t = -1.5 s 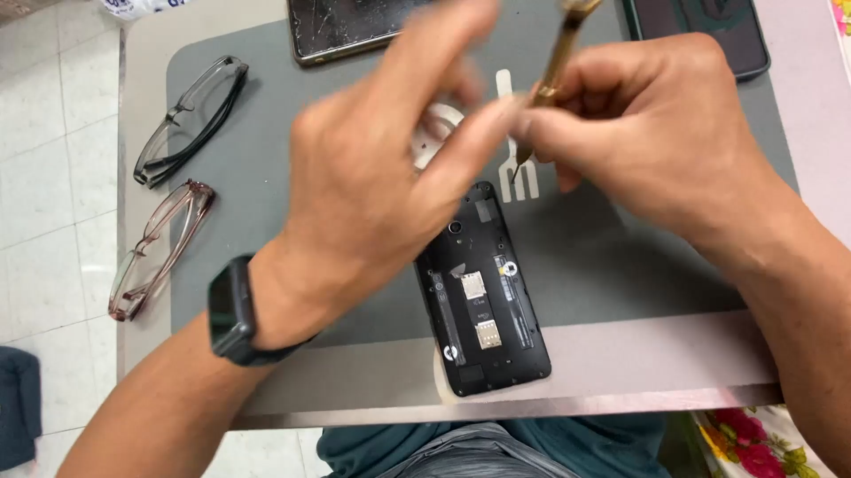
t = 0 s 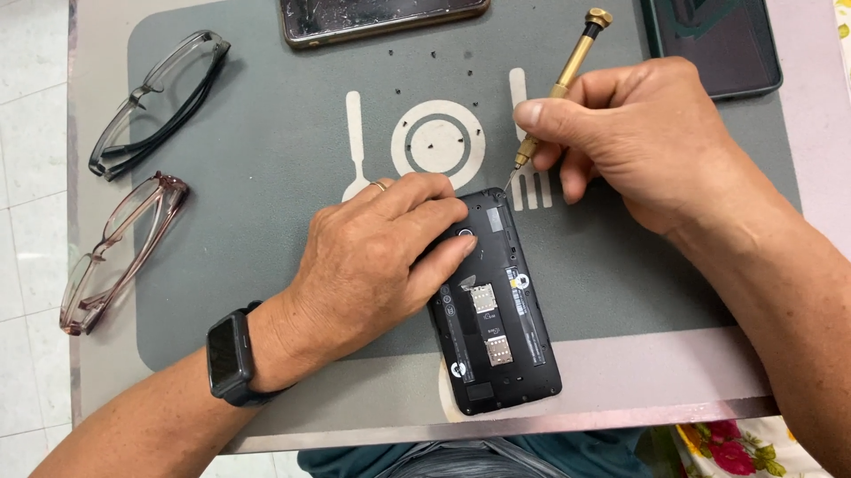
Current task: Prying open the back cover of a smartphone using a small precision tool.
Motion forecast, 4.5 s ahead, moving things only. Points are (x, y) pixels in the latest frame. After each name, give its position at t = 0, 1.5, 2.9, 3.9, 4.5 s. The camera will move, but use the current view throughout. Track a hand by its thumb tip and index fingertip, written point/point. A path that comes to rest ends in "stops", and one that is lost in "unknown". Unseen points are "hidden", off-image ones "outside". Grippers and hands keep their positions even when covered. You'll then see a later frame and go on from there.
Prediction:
gold precision screwdriver: (557, 93) (598, 76) (598, 154) (580, 164) (561, 143)
left hand: (466, 234)/(458, 214) (481, 240)/(498, 197) (461, 211)/(481, 192) (459, 215)/(480, 192) (499, 444)/(518, 340)
right hand: (516, 108)/(544, 148) (567, 101)/(559, 99) (596, 119)/(589, 88) (578, 130)/(555, 107) (518, 132)/(488, 102)

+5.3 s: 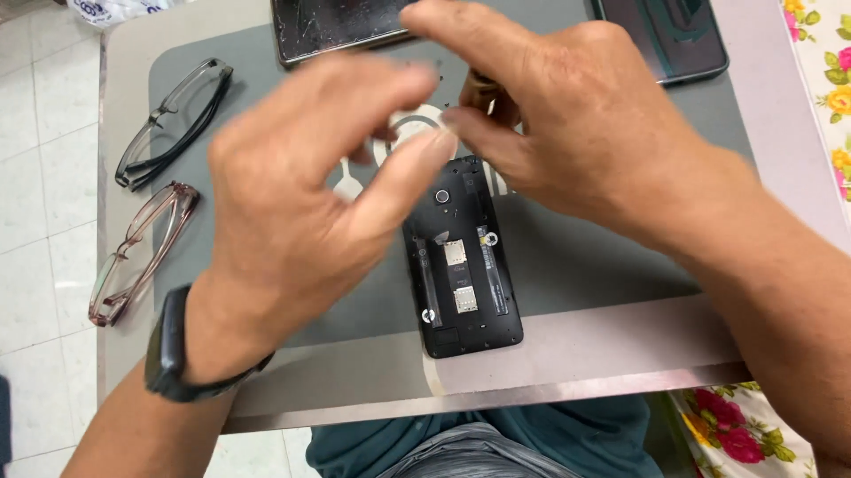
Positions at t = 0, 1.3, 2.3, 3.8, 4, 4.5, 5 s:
left hand: (440, 121)/(433, 90) (470, 86)/(507, 56) (483, 95)/(533, 64) (481, 92)/(506, 49) (508, 95)/(464, 74) (521, 89)/(508, 73) (490, 98)/(532, 75)
right hand: (462, 107)/(418, 18) (465, 337)/(484, 268) (461, 350)/(481, 270) stops

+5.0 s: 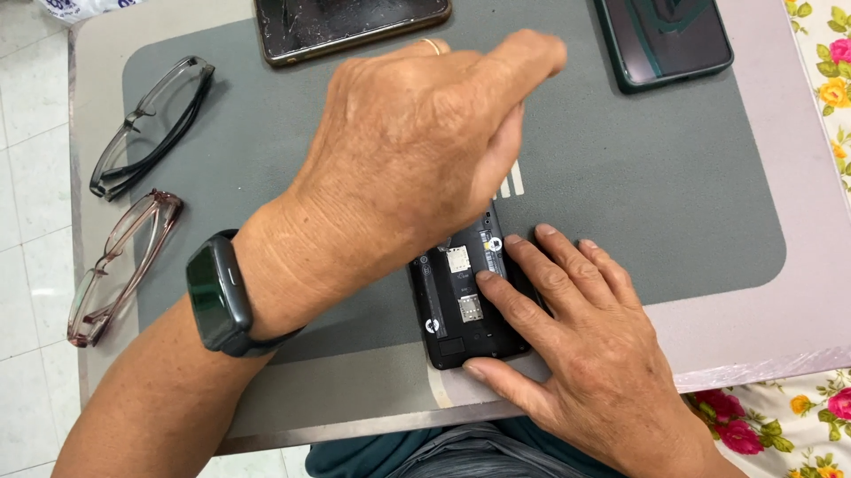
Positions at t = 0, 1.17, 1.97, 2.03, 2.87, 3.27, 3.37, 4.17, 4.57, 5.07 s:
left hand: (488, 99)/(533, 74) (469, 67)/(502, 40) (458, 111)/(490, 91) (479, 106)/(491, 89) (467, 99)/(503, 82) (505, 103)/(498, 87) (517, 97)/(489, 85) (523, 102)/(500, 69) (483, 104)/(514, 65) (511, 111)/(519, 40)
right hand: (467, 358)/(485, 280) outside (506, 294)/(510, 265) (503, 296)/(512, 263) (480, 313)/(491, 263) stops

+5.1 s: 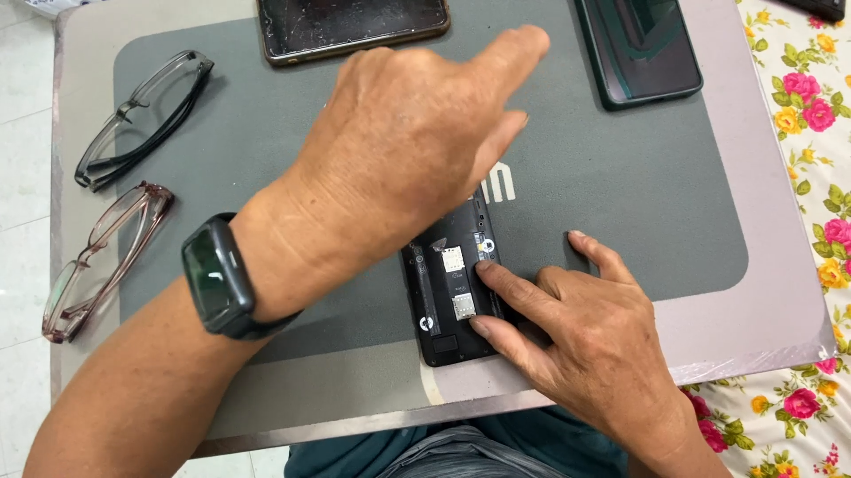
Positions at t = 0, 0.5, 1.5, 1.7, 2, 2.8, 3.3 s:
left hand: (508, 123)/(520, 59) (491, 108)/(508, 69) (484, 126)/(527, 82) (507, 121)/(488, 80) (487, 118)/(498, 93) (514, 114)/(499, 93) (512, 111)/(489, 107)

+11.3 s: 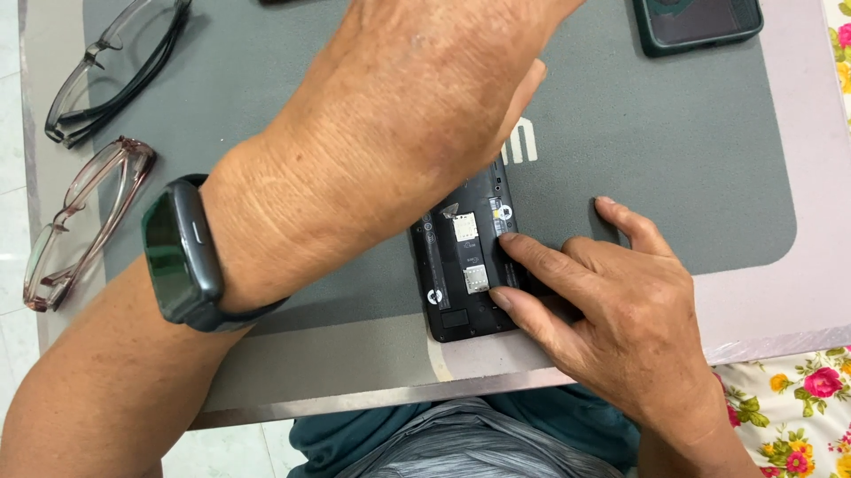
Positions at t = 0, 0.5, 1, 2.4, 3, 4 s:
gold precision screwdriver: hidden hidden hidden (272, 45) (285, 55) (255, 101)
right hand: (499, 282)/(509, 242) (497, 279)/(509, 239) (499, 271)/(509, 238) (501, 272)/(509, 240) (500, 271)/(506, 241) (516, 264)/(519, 221)

